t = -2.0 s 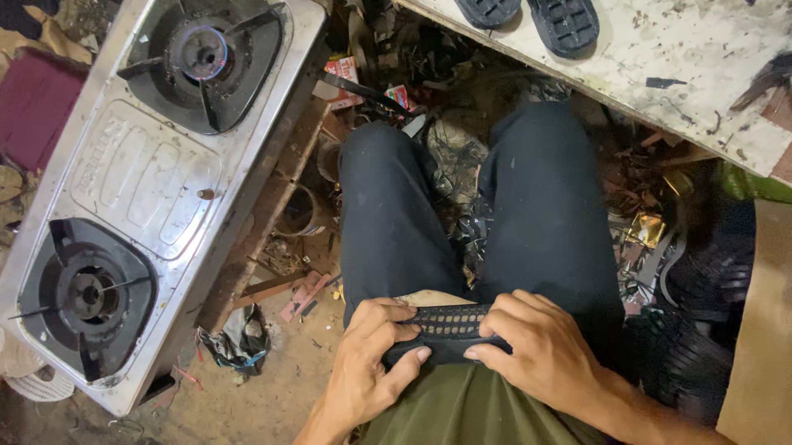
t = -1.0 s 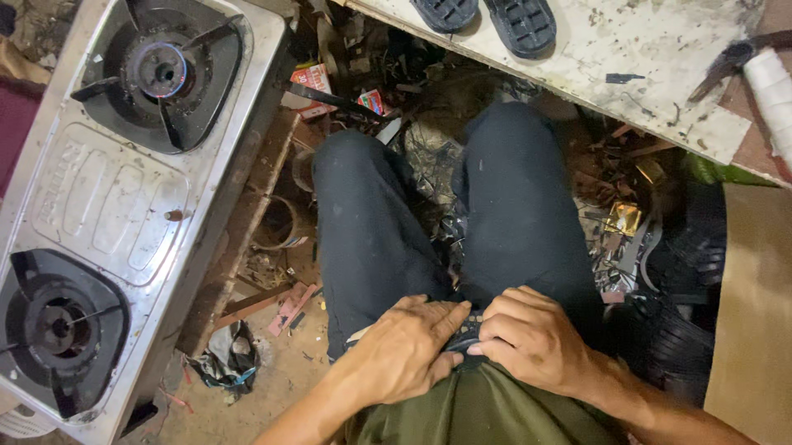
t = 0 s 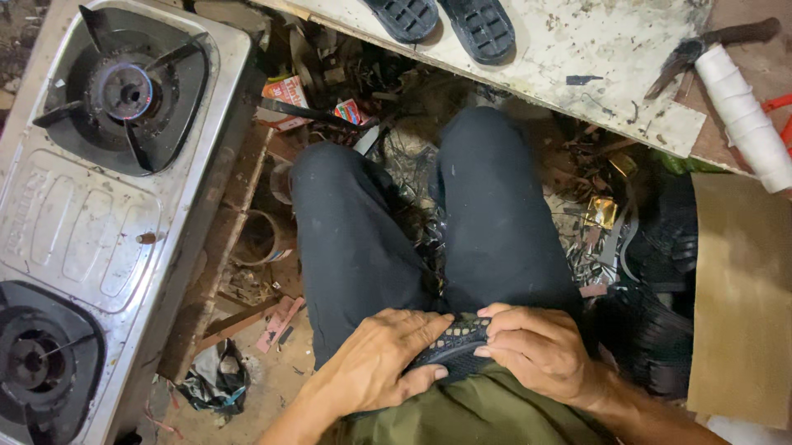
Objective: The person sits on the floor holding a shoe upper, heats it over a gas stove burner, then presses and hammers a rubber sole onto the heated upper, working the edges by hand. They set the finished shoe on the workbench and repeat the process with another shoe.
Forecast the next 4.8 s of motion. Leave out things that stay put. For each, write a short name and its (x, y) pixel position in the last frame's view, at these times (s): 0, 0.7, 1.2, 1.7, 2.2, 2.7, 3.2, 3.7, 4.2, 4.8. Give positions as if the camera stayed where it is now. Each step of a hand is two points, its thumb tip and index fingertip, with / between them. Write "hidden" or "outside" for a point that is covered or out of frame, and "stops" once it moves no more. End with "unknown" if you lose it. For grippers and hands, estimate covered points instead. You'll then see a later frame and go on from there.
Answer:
black woven shoe on a wooden last: (458, 339) (453, 347) (438, 347) (446, 354) (439, 356) (438, 359) (431, 362) (419, 328) (418, 336) (443, 322)
hammer with white wrapped handle: (733, 99) (733, 99) (733, 99) (733, 99) (733, 99) (733, 99) (733, 99) (733, 99) (733, 99) (731, 77)
left hand: (438, 378)/(446, 321) (434, 383)/(445, 326) (428, 381)/(441, 321) (433, 390)/(449, 332) (432, 388)/(443, 331) (431, 396)/(440, 343) (419, 402)/(425, 343) (393, 349)/(302, 217) (380, 312)/(340, 206) (374, 233)/(408, 222)
right hand: (480, 350)/(493, 343) (479, 363)/(477, 332) (466, 368)/(462, 335) (462, 368)/(477, 359) (458, 370)/(469, 340) (465, 380)/(466, 343) (481, 360)/(461, 322) (448, 367)/(454, 303) (450, 379)/(433, 314) (702, 97)/(739, 50)

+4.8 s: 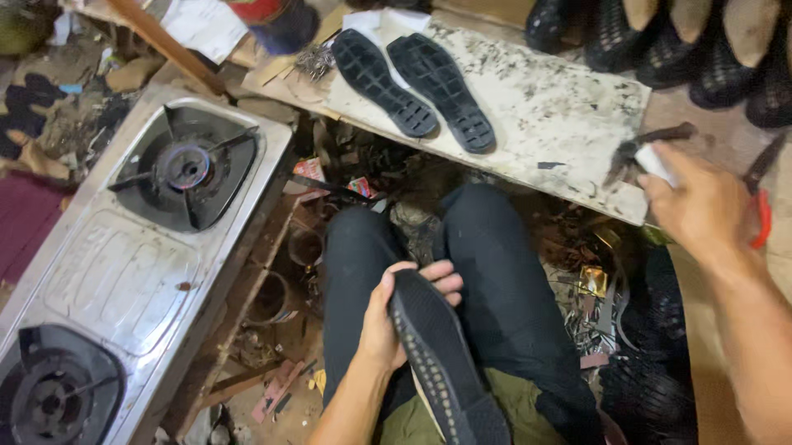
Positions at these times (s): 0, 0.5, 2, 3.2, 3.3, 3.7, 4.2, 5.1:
black woven shoe on a wooden last: (443, 358) (440, 339) (429, 301) (520, 400) (533, 426) (478, 343) (430, 318) (432, 299)
hammer with white wrapped handle: (658, 166) (528, 348) (523, 290) (609, 400) (599, 412) (565, 434) (534, 444) (522, 316)
left hand: (385, 278)/(414, 272) (424, 248)/(437, 256) (464, 268)/(441, 226) (543, 444)/(524, 319) outside/(546, 346) (466, 365)/(510, 360) (421, 331)/(464, 345) (417, 321)/(462, 331)
right hand: (638, 179)/(657, 147) (496, 326)/(485, 310) (487, 259)/(475, 256) (564, 410)/(553, 359) (546, 406)/(537, 346) (521, 428)/(545, 373) (499, 437)/(497, 395) (494, 300)/(482, 292)

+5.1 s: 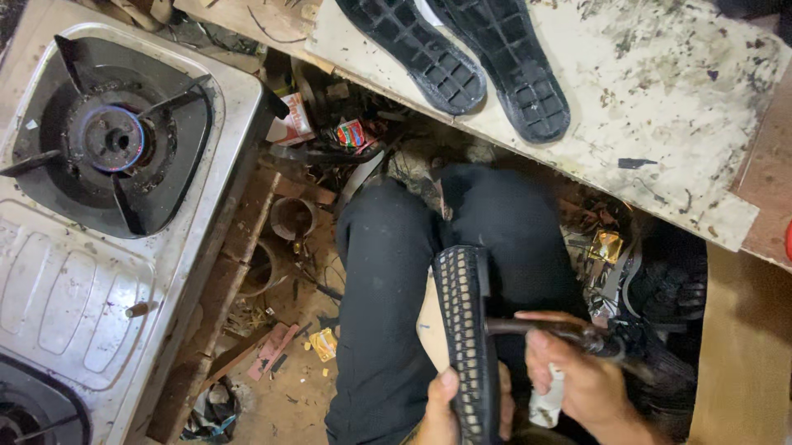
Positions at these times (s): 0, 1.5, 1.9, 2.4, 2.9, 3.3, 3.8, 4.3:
black woven shoe on a wooden last: (460, 334) (473, 374) (472, 360) (470, 325) (469, 318) (469, 394) outside outside
hammer with white wrapped handle: (567, 352) (588, 380) (605, 382) (595, 317) (593, 296) (614, 377) outside outside
left hand: (444, 369)/(497, 375) (472, 311)/(461, 298) (474, 312)/(470, 284) (478, 295)/(468, 269) (484, 289)/(473, 264) (481, 381)/(464, 318) outside outside
right hand: (539, 340)/(521, 322) (531, 370)/(514, 350) (558, 382)/(540, 358) (546, 320)/(528, 308) (536, 291)/(527, 279) (578, 379)/(542, 335) outside outside

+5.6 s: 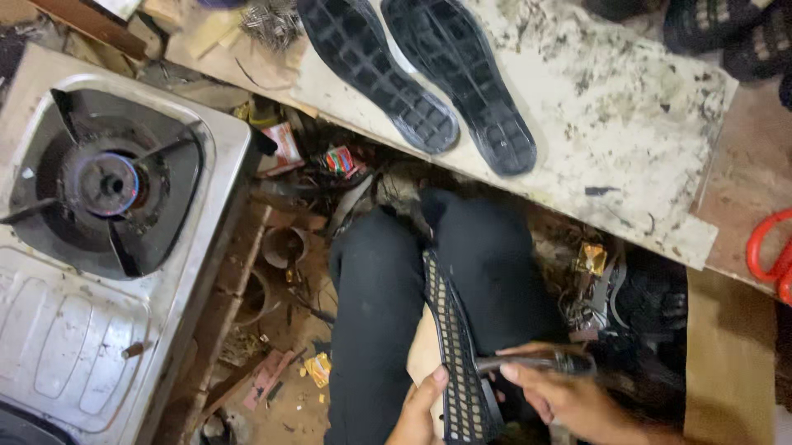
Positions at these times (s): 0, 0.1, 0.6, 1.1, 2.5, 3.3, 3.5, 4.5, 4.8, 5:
black woven shoe on a wooden last: (450, 349) (448, 346) (457, 383) (454, 366) (439, 353) (448, 330) (449, 331) (472, 343) (478, 333) (484, 324)
hammer with white wrapped handle: (554, 368) (547, 368) (557, 377) (519, 437) outside outside outside (526, 427) outside (540, 397)
left hand: (439, 365)/(476, 365) (438, 365)/(475, 364) (449, 422)/(475, 388) (409, 428)/(385, 364) (413, 398)/(375, 328) (404, 378)/(371, 313) (402, 380)/(369, 312) (405, 402)/(381, 333) (427, 371)/(419, 314) (420, 350)/(418, 311)
right hand: (509, 366)/(502, 360) (508, 367)/(499, 357) (524, 345)/(525, 365) (507, 441)/(511, 384) outside outside/(476, 425) outside (515, 418)/(518, 379) outside (526, 401)/(539, 384)

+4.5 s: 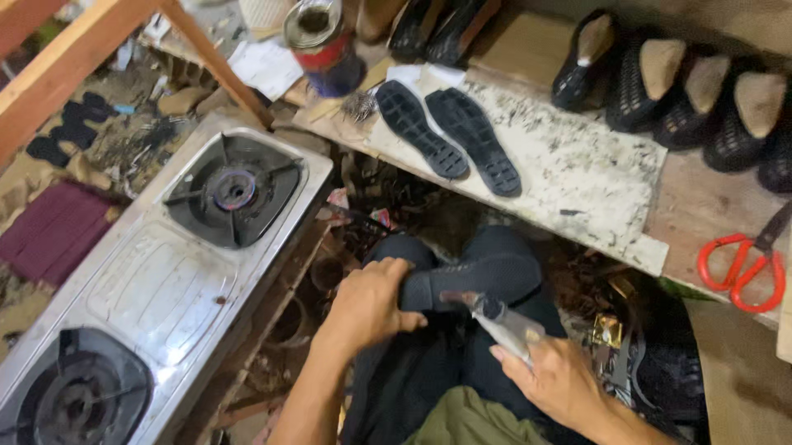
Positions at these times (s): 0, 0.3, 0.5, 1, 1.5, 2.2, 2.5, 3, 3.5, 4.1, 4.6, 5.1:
black woven shoe on a wooden last: (470, 283) (476, 282) (481, 279) (486, 281) (487, 281) (485, 277) (486, 275) (460, 320) (499, 338) (463, 358) (464, 348) (463, 344)
hammer with white wrapped handle: (505, 331) (637, 373) (519, 325) (529, 319) (575, 301) (585, 318) (549, 332) (667, 237) (668, 250) (653, 232) (532, 309) (619, 323)
left hand: (420, 326)/(407, 272) (437, 313)/(434, 263) (433, 297)/(434, 265) (452, 309)/(453, 249) (446, 286)/(453, 252) (449, 309)/(454, 247) (451, 311)/(456, 247) (461, 361)/(457, 300) (451, 340)/(476, 305) (470, 269)/(476, 269) (474, 263)/(476, 269) (472, 263)/(475, 268)
right hand: (504, 356)/(507, 327) (544, 359)/(550, 337) (515, 352)/(527, 344) (532, 352)/(537, 332) (564, 340)/(567, 335) (558, 351)/(565, 332) (526, 355)/(541, 339) (657, 263)/(680, 240) (518, 377)/(519, 316) (642, 249)/(657, 227) (532, 349)/(529, 326) (551, 344)/(554, 341)

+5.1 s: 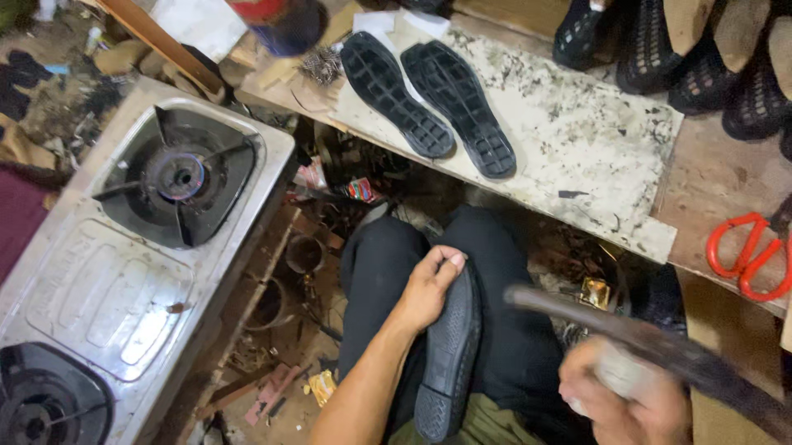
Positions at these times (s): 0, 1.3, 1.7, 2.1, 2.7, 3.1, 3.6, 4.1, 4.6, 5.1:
black woven shoe on a wooden last: (449, 349) (435, 413) (484, 392) (524, 410) (532, 410) (491, 378) (444, 343) (440, 338) (444, 336) (443, 344)
hammer with white wrapped handle: (634, 365) (701, 273) (701, 273) (701, 273) (701, 273) (701, 273) (624, 279) (510, 286) (627, 300) (520, 327)
left hand: (459, 259)/(462, 262) (381, 299)/(418, 292) (399, 374)/(441, 289) (456, 416)/(452, 344) (450, 430)/(460, 383) (400, 317)/(416, 283) (433, 229)/(456, 258) stops
right hand: (548, 366)/(551, 359) (625, 290)/(645, 263) (484, 439)/(490, 367) (577, 418)/(555, 403) outside/(553, 416) (574, 374)/(587, 321) (596, 296)/(619, 260) (492, 304)/(494, 277) (569, 319)/(569, 274) (516, 335)/(510, 310)

